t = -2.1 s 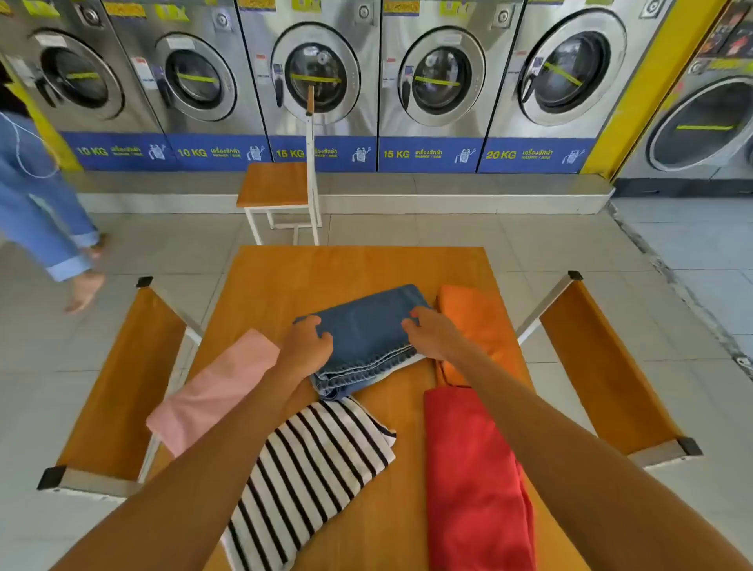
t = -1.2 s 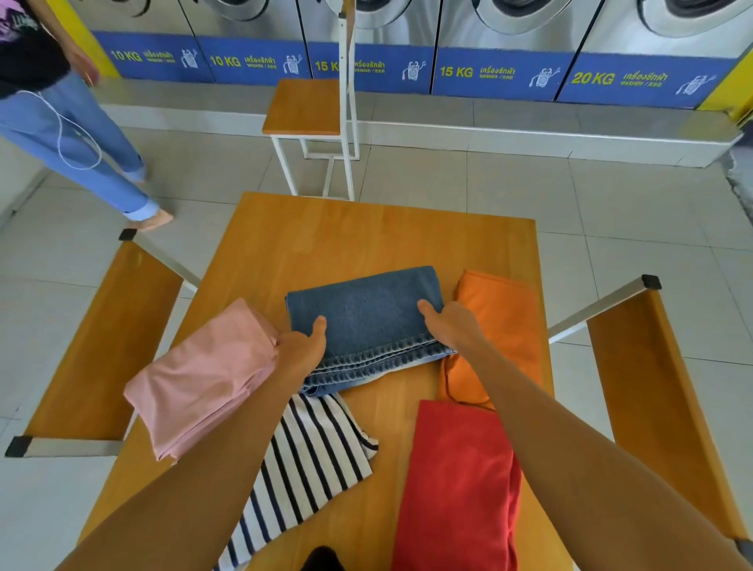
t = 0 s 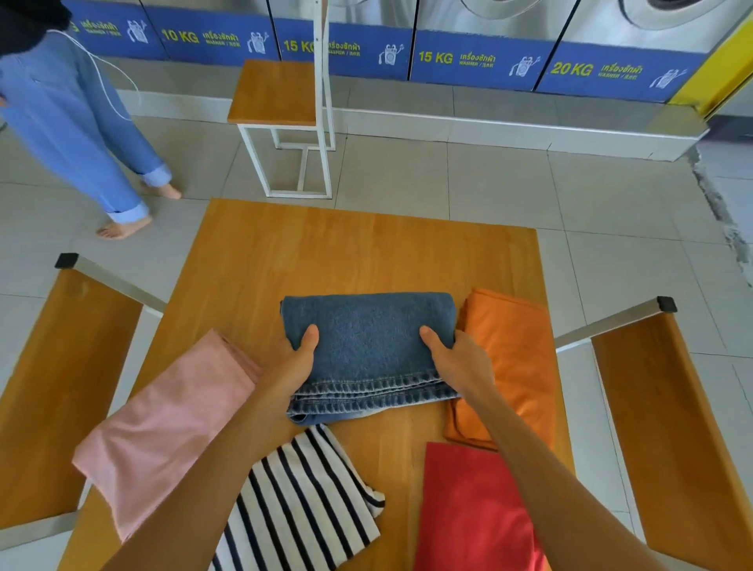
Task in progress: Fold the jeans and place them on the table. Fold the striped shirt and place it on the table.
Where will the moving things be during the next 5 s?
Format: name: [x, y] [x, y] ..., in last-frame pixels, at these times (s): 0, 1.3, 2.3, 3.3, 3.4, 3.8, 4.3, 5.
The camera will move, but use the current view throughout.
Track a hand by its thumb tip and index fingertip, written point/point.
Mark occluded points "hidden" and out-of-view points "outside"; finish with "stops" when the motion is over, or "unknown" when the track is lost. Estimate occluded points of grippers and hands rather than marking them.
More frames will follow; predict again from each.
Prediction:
folded blue jeans: [369, 350] [389, 235] [396, 239] stops
black and white striped shirt: [300, 506] [300, 506] [279, 511] [296, 521] [296, 520] [303, 520] [294, 458] [244, 289]
left hand: [314, 321]/[299, 323] [310, 276]/[307, 268] [182, 561]/[133, 568] [175, 561]/[171, 552] [175, 553]/[178, 553] [203, 535]/[217, 540] [178, 459]/[201, 454] [154, 248]/[149, 253]
right hand: [424, 326]/[434, 353] [446, 258]/[465, 248] [313, 483]/[346, 468] [354, 487]/[366, 497] [356, 487]/[368, 500] [358, 485]/[371, 499] [372, 423]/[373, 435] [294, 248]/[309, 251]

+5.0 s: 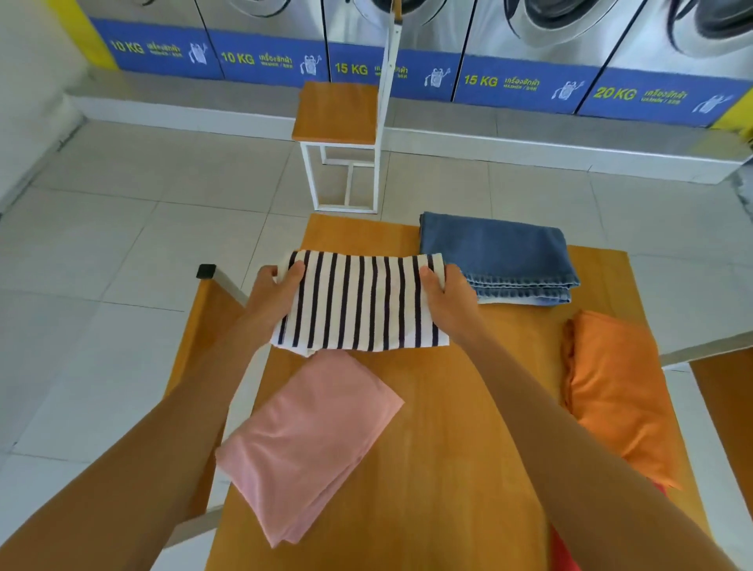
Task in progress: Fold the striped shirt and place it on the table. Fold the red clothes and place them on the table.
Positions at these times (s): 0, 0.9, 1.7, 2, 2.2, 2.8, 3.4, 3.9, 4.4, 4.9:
black and white striped shirt: [362, 301] [368, 246] stops
pink garment: [309, 438] [309, 438] [309, 438] [309, 438] [309, 438] [309, 438] [309, 438] [316, 425] [310, 430] [349, 439]
left hand: [298, 261]/[282, 265] [316, 212]/[312, 219] [346, 241]/[341, 220] [346, 242]/[342, 220] [346, 242]/[342, 220] [351, 250]/[346, 219] [365, 357]/[355, 326] [305, 416]/[282, 393] [277, 456]/[232, 464] [308, 439]/[281, 448]
right hand: [428, 266]/[432, 268] [422, 230]/[432, 237] [384, 254]/[411, 233] [412, 239]/[423, 221] [415, 247]/[429, 229] [415, 247]/[425, 238] [393, 361]/[391, 351] [373, 395]/[388, 376] [356, 422]/[388, 391] [390, 451]/[426, 424]

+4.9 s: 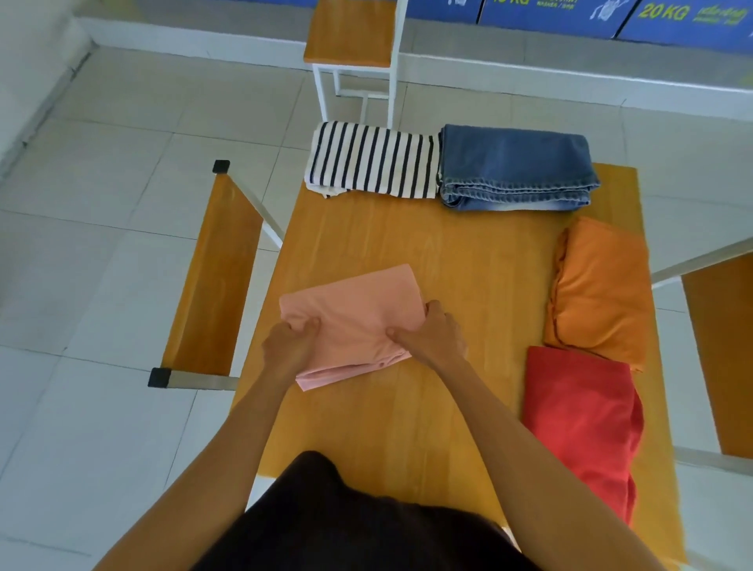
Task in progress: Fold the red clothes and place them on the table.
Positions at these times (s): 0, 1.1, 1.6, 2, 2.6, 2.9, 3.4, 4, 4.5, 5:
red garment: [582, 421] [582, 421] [572, 451] [565, 458] [558, 465] [582, 453] [604, 434] [588, 421] [509, 307] [403, 173]
pink garment: [352, 324] [394, 343] stops
left hand: [316, 317]/[293, 328] [492, 365]/[487, 335] [563, 413]/[523, 391] [567, 385]/[523, 371] [578, 410]/[557, 385] [601, 364]/[551, 352] [580, 482]/[520, 444] [544, 401]/[535, 387] [449, 291]/[434, 269] [344, 144]/[331, 136]
right hand: [387, 329]/[422, 313] [525, 379]/[529, 369] [578, 398]/[643, 374] [568, 406]/[592, 380] [554, 420]/[574, 378] [585, 403]/[586, 372] [637, 393]/[640, 373] [655, 437]/[632, 413] [566, 302]/[560, 293] [451, 163]/[455, 164]

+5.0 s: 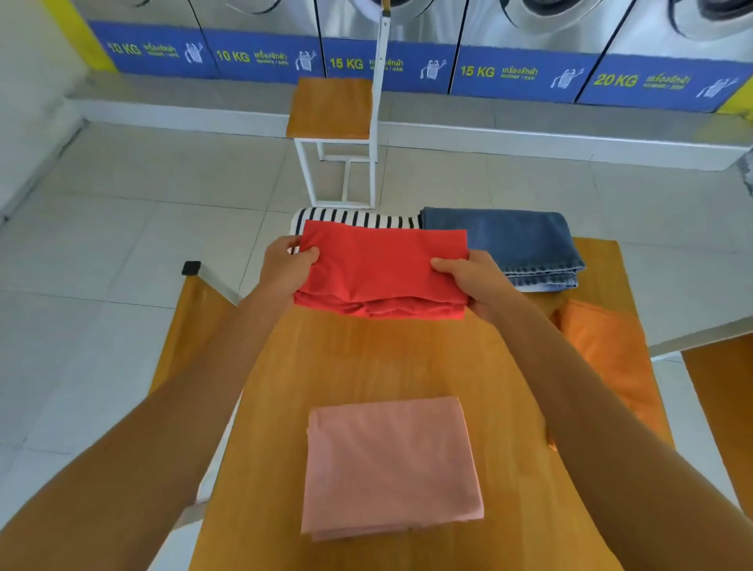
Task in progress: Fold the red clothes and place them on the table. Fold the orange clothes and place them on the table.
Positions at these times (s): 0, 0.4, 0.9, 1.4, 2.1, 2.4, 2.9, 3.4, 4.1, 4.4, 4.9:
red garment: [381, 270] [354, 227] [357, 237] [350, 238] [354, 259] stops
orange garment: [612, 365] [612, 365] [612, 365] [612, 365] [612, 365] [612, 365] [582, 403] [541, 419] [480, 352] [412, 293] [361, 232]
left hand: [318, 245]/[305, 235] [298, 204]/[290, 201] [303, 224]/[291, 200] [328, 227]/[325, 207] [454, 317]/[453, 298] [553, 391]/[551, 403] [566, 428]/[542, 420] [529, 438]/[494, 412] [419, 316]/[421, 327] [341, 255]/[341, 265] [305, 196]/[297, 207]
right hand: [429, 261]/[434, 258] [403, 221]/[408, 222] [423, 242]/[429, 227] [357, 243]/[368, 220] [484, 329]/[496, 306] [616, 386]/[625, 364] [602, 452]/[599, 439] [586, 409]/[622, 387] [549, 341]/[553, 335] [470, 266]/[469, 269] [408, 203]/[411, 212]

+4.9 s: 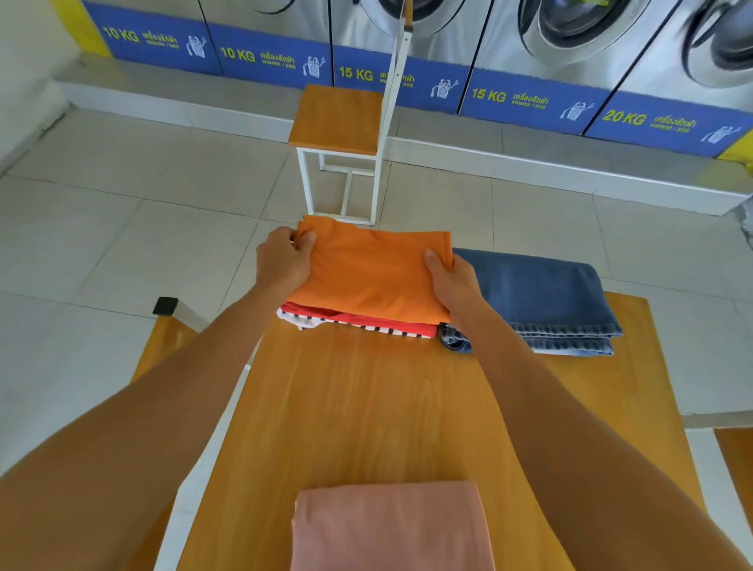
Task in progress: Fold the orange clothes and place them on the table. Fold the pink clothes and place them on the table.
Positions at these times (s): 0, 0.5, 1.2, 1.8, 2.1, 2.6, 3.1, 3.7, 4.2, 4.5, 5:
pink garment: [391, 529] [391, 529] [391, 529] [391, 529] [391, 529] [384, 558] outside outside [391, 553] [384, 491] [376, 312]
left hand: [312, 230]/[300, 239] [304, 234]/[298, 242] [341, 251]/[343, 234] [316, 261]/[313, 257] [316, 423]/[318, 404] [339, 564]/[297, 534] outside [328, 570]/outside [322, 530]/[316, 523] [308, 457]/[311, 475] [305, 262]/[304, 288]
right hand: [431, 248]/[431, 255] [429, 253]/[424, 270] [375, 261]/[385, 242] [396, 286]/[415, 269] [417, 410]/[431, 382] [427, 550]/[486, 515] outside/[478, 561] [475, 566]/[485, 561] [452, 527]/[478, 533] [459, 465]/[473, 480] [464, 286]/[465, 307]

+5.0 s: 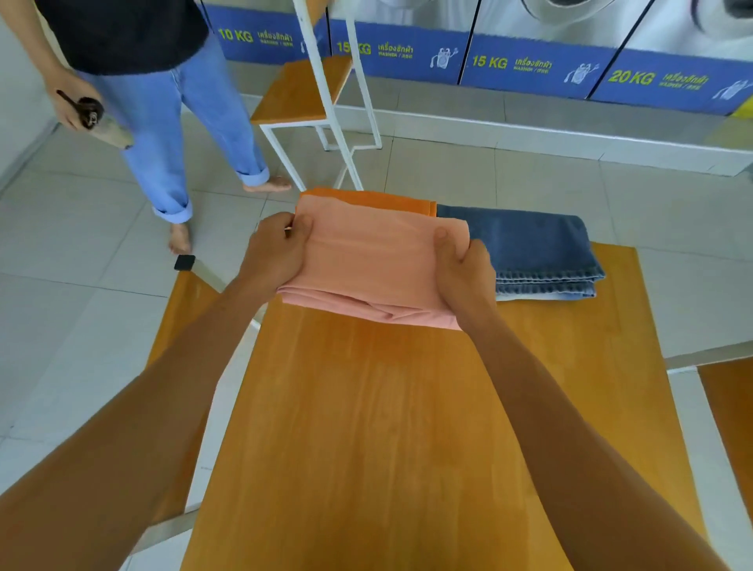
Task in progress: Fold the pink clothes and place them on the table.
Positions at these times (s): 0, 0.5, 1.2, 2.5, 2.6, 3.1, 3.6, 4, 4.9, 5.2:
pink garment: [372, 259] [369, 221] [362, 223] [360, 219] [360, 218] [358, 213] [362, 226] stops
left hand: [305, 211]/[305, 238] [313, 201]/[306, 202] [296, 209]/[293, 198] [321, 247]/[326, 234] [321, 249]/[324, 239] [320, 209]/[312, 224] [342, 208]/[324, 182] [337, 206]/[323, 182] [331, 197]/[323, 180] [327, 194]/[319, 173]
right hand: [448, 227]/[452, 250] [424, 194]/[432, 213] [417, 203]/[434, 205] [396, 253]/[386, 245] [398, 255]/[389, 250] [386, 216]/[384, 224] [378, 211]/[414, 188] [387, 210]/[417, 190] [385, 208]/[414, 192] [396, 196]/[410, 181]

